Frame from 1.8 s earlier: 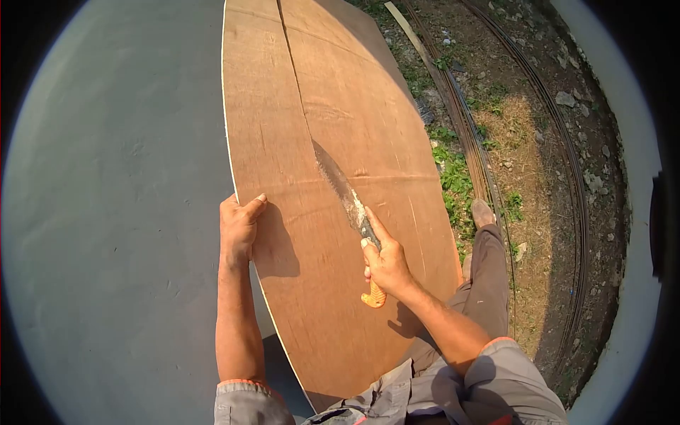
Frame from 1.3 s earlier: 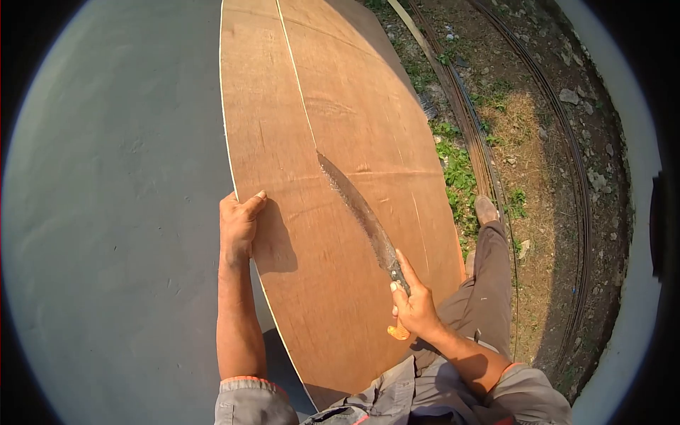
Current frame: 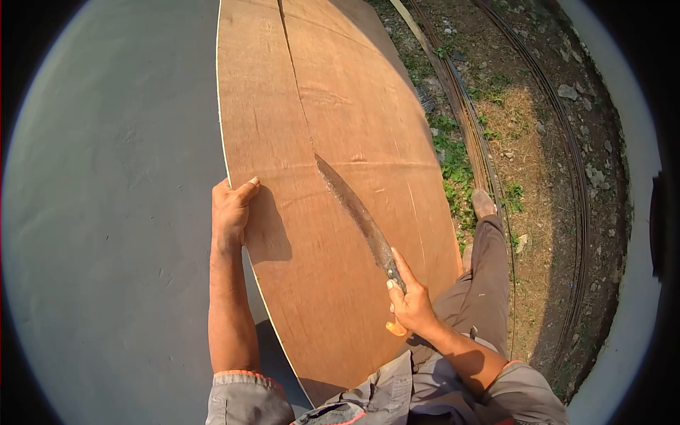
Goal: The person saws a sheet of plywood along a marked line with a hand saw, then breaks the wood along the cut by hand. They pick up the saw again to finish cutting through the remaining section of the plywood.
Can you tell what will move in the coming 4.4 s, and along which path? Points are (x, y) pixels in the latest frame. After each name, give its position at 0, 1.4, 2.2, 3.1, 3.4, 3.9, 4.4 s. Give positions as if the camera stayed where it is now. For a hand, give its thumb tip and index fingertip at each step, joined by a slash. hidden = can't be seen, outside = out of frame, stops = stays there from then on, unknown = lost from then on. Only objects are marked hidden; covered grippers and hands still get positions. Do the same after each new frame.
curved hand saw with orange handle: (376, 242) (387, 258) (393, 259) (387, 258) (353, 221) (360, 238) (378, 269)
large plywood sheet: (336, 189) (338, 193) (338, 220) (336, 206) (340, 208) (352, 225) (357, 224)
left hand: (256, 180)/(257, 175) (259, 180)/(259, 176) (280, 237)/(281, 232) (275, 239)/(279, 240) (274, 238)/(279, 236) stops
right hand: (391, 284)/(394, 249) (402, 308)/(407, 272) (413, 299)/(415, 262) (399, 294)/(403, 257) (363, 249)/(365, 214) (363, 260)/(370, 227) (387, 298)/(394, 266)

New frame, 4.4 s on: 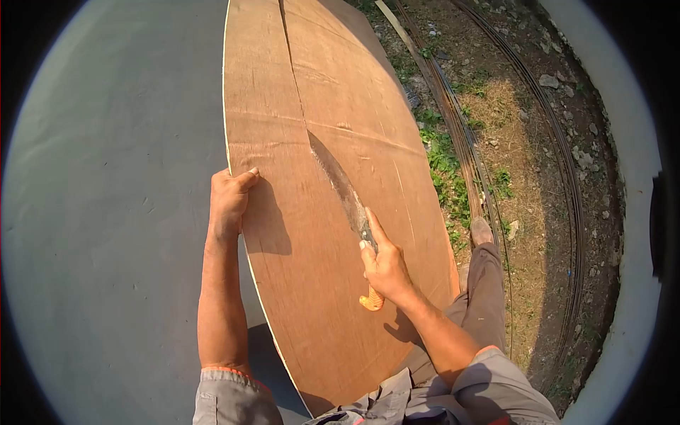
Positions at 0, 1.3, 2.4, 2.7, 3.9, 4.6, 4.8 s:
curved hand saw with orange handle: (354, 212) (367, 232) (379, 248) (385, 263) (379, 250) (358, 241) (341, 229)
large plywood sheet: (331, 161) (332, 167) (337, 167) (336, 172) (343, 185) (338, 181) (333, 178)
left hand: (255, 170)/(259, 170) (257, 170)/(260, 171) (258, 169)/(261, 170) (255, 170)/(259, 169) (242, 170)/(240, 172) (261, 220)/(254, 211) (260, 220)/(255, 214)
right hand: (365, 245)/(371, 210) (380, 266)/(384, 230) (392, 279)/(395, 241) (401, 304)/(406, 268) (392, 290)/(398, 247) (366, 266)/(369, 232) (347, 254)/(353, 221)

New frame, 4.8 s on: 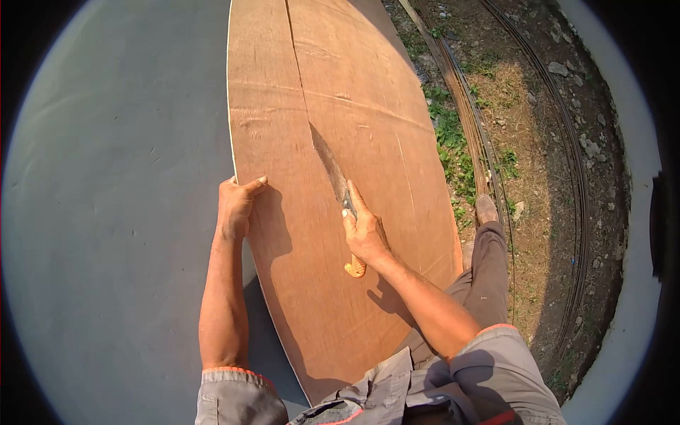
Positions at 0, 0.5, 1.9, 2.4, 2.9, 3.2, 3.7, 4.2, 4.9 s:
curved hand saw with orange handle: (342, 191) (352, 207) (385, 220) (384, 221) (393, 216) (393, 204) (397, 203) (387, 209) (430, 195)
large plywood sheet: (336, 142) (336, 151) (328, 135) (327, 133) (322, 144) (316, 143) (310, 153) (313, 157) (318, 143)
left hand: (264, 181)/(260, 177) (265, 178)/(264, 174) (278, 166)/(274, 164) (278, 167)/(273, 166) (276, 170)/(274, 167) stops
right hand: (347, 215)/(354, 185) (360, 232)/(364, 200) (401, 263)/(408, 229) (400, 266)/(405, 233) (413, 250)/(419, 222) (422, 241)/(424, 220) (423, 239)/(425, 223) (413, 246)/(415, 233) (471, 263)/(468, 249)

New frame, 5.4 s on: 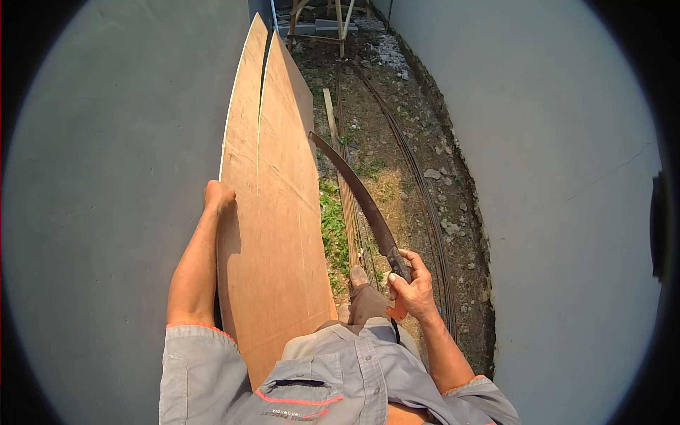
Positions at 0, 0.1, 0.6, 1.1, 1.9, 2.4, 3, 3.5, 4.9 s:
curved hand saw with orange handle: (379, 226) (383, 249) (362, 247) (371, 245) (402, 243) (400, 244) (404, 234) (397, 229) (351, 209)
right hand: (390, 274)/(393, 256) (390, 281)/(395, 254) (389, 296)/(383, 279) (391, 297)/(395, 274) (433, 274)/(410, 286) (414, 285)/(413, 276) (429, 276)/(418, 284) (428, 276)/(405, 279) (377, 245)/(371, 242)

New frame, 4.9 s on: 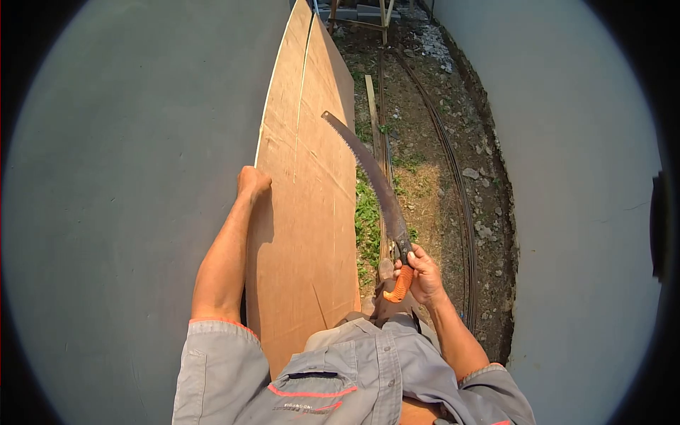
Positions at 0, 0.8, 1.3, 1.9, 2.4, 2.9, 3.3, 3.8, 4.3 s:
curved hand saw with orange handle: (390, 207) (411, 200) (430, 167) (459, 148) (465, 140) (477, 146) (494, 140) (494, 134) (491, 135)
large plywood sheet: (306, 181) (314, 168) (315, 169) (313, 166) stops
left hand: (264, 180)/(260, 179) (266, 180)/(256, 173) (259, 183)/(250, 175) stops
right hand: (413, 247)/(406, 243) (439, 228)/(424, 235) (452, 216)/(442, 186) (479, 192)/(472, 172) (491, 184)/(482, 180) (500, 184)/(486, 174) (504, 190)/(498, 162) (513, 179)/(505, 176) (513, 182)/(503, 178)

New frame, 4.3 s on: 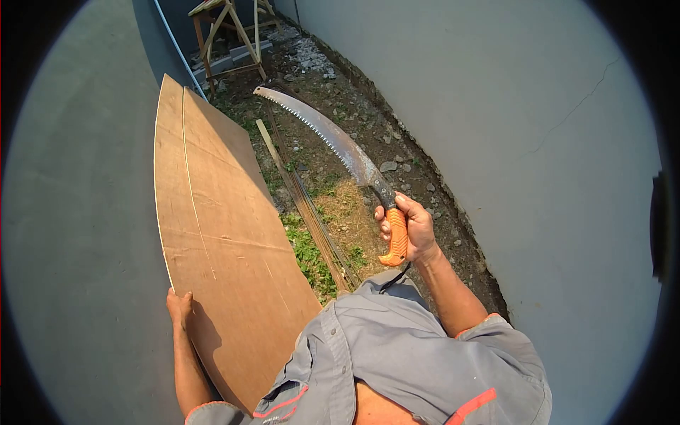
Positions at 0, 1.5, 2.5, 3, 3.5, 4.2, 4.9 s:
curved hand saw with orange handle: (355, 160) (348, 178) (277, 296) (253, 299) (277, 314) (330, 269) (308, 296)
large plywood sheet: (227, 249) (226, 246) (226, 269) (227, 268) (229, 271) (237, 273) (237, 273)
left hand: (187, 292)/(178, 287) (191, 293)/(182, 288) (189, 293)/(186, 291) (189, 293)/(186, 289) (190, 292)/(186, 289) (235, 268)/(228, 253) (232, 281)/(219, 264)
right hand: (399, 196)/(386, 198) (377, 210)/(375, 190) (302, 317)/(296, 302) (266, 314)/(264, 298) (299, 335)/(295, 319) (369, 264)/(356, 257) (344, 295)/(344, 292)

